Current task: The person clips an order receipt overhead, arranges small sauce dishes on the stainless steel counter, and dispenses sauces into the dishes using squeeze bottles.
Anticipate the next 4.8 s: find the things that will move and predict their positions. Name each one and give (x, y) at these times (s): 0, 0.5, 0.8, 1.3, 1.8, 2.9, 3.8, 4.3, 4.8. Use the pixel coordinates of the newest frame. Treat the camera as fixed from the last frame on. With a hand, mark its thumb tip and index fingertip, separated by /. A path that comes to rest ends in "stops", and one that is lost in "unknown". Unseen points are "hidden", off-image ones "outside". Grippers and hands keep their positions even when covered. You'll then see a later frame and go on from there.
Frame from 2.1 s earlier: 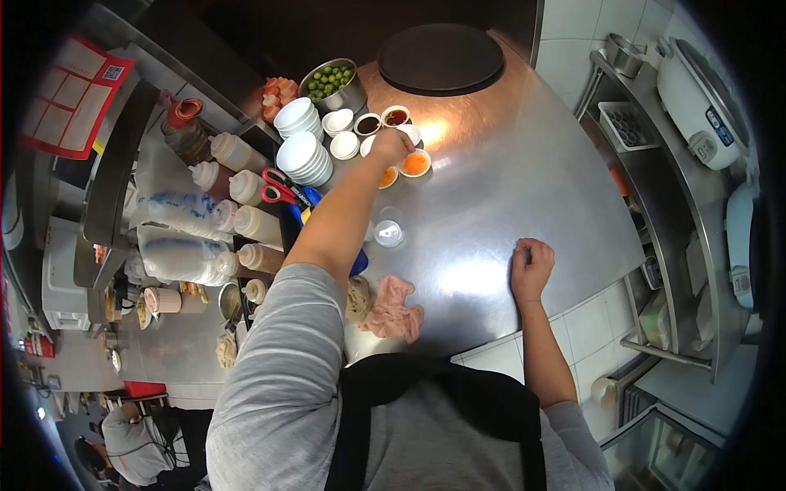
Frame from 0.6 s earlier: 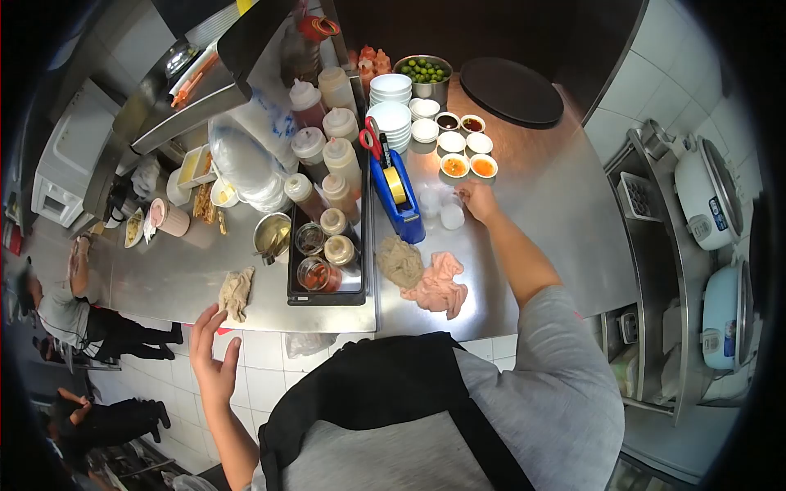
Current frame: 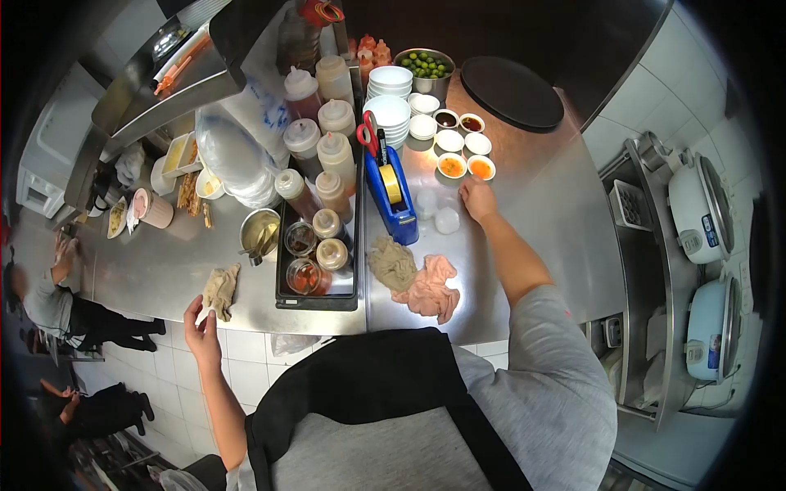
left hand: (211, 315)/(200, 298) (222, 295)/(209, 290) (227, 285)/(208, 281) unknown
right hand: (461, 189)/(463, 186) (457, 184)/(461, 185) (487, 162)/(485, 160) (492, 183)/(495, 183) (498, 164)/(496, 164) (333, 71)/(337, 44) (334, 100)/(333, 81) (364, 81)/(379, 52) (345, 129)/(337, 111)

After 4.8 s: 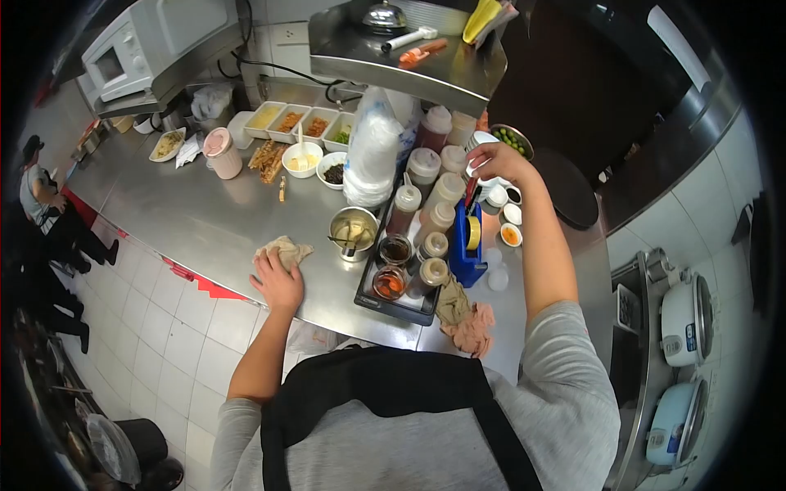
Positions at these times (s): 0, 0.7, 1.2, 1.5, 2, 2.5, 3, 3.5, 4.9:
slim squeeze bottle of brown sauce: (436, 222) (434, 218) (546, 222) (549, 223) (542, 223) (544, 222) (543, 223) (555, 232) (444, 217)
right hand: (475, 177)/(468, 159) (427, 233)/(438, 209) (552, 216)/(555, 207) (541, 224)/(548, 215) (534, 235)/(540, 219) (538, 218)/(538, 217) (532, 230)/(541, 223) (549, 232)/(553, 231) (448, 227)/(462, 192)

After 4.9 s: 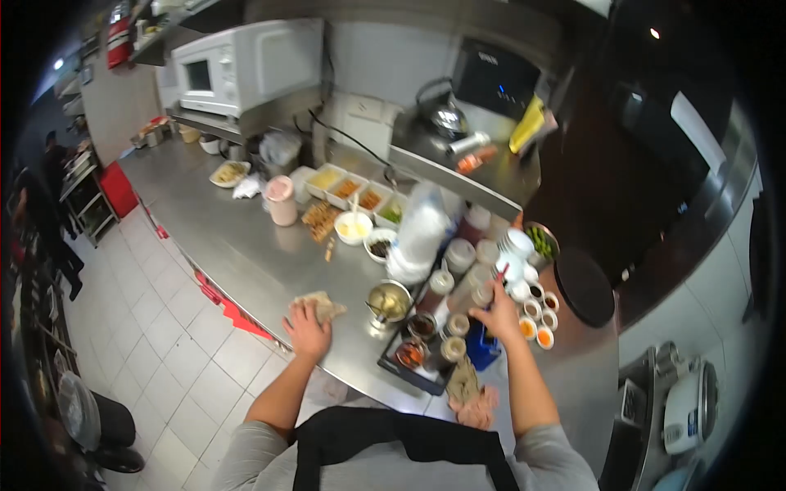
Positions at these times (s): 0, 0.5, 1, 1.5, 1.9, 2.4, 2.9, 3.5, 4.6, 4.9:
beige wiping cloth: (318, 306) (318, 308) (329, 306) (336, 307) stops
large squeeze bottle of tan sauce: (497, 223) (497, 223) (497, 223) (497, 223) (497, 223) (497, 223) (497, 223) hidden (592, 350) (573, 375)
small white sauce dish: (520, 289) (520, 289) (520, 289) (520, 289) (521, 289) (552, 284) (537, 356) hidden (533, 352) (533, 352)
left hand: (326, 320)/(310, 301) (328, 327)/(311, 301) (335, 317)/(331, 296) stops
right hand: (472, 312)/(489, 283) (462, 398)/(478, 381) (464, 400)/(466, 396) (526, 331)/(526, 330) (520, 300)/(519, 298) (551, 289)/(553, 289) (533, 367)/(534, 361) (501, 246)/(510, 228) (587, 367)/(600, 344) (561, 388)/(569, 366)

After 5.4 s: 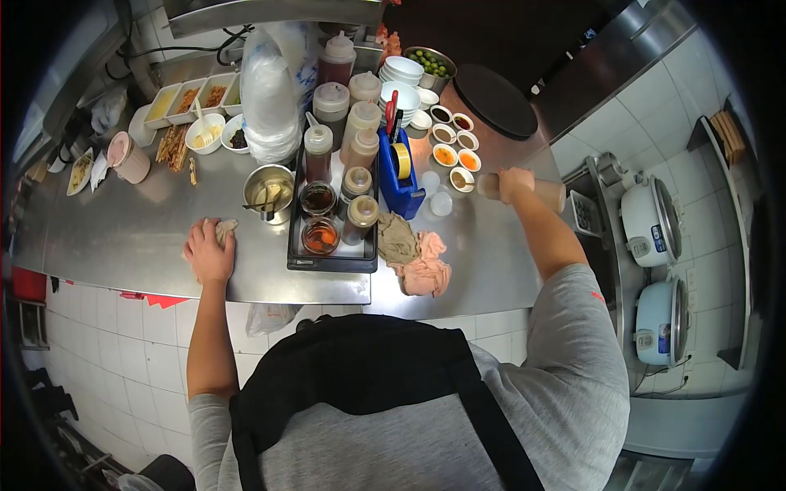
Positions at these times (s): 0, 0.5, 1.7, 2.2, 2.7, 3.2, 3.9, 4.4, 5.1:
beige wiping cloth: (224, 230) (223, 229) (206, 242) stops
large squeeze bottle of tan sauce: (521, 190) (512, 199) (373, 57) stops
right hand: (509, 195)/(502, 180) (502, 215)/(505, 186) (370, 63)/(377, 50) unknown

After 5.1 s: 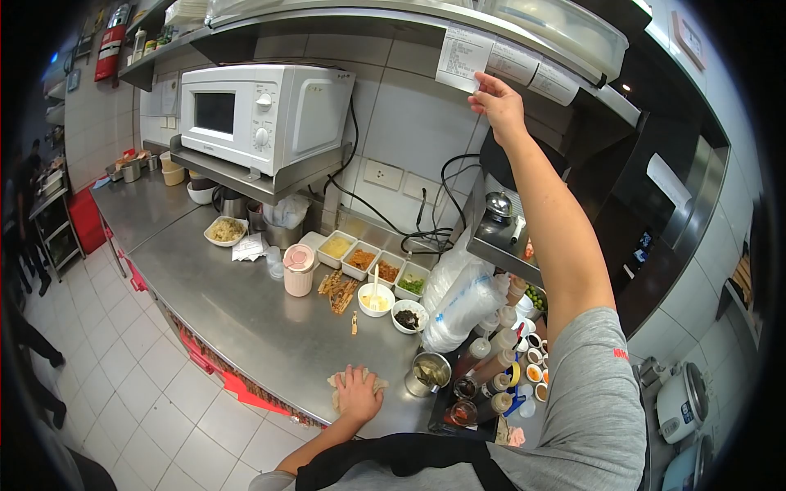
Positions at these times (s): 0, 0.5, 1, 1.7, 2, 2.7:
beige wiping cloth: (356, 385) (358, 385) (375, 382) stops
small white sauce dish: hidden hidden (574, 343) (520, 341) (527, 342) (523, 357)
right hand: (474, 94)/(474, 75) (496, 108)/(490, 94) (618, 306)/(620, 299) (523, 348)/(522, 347) (531, 347)/(531, 346) (529, 290)/(530, 288)

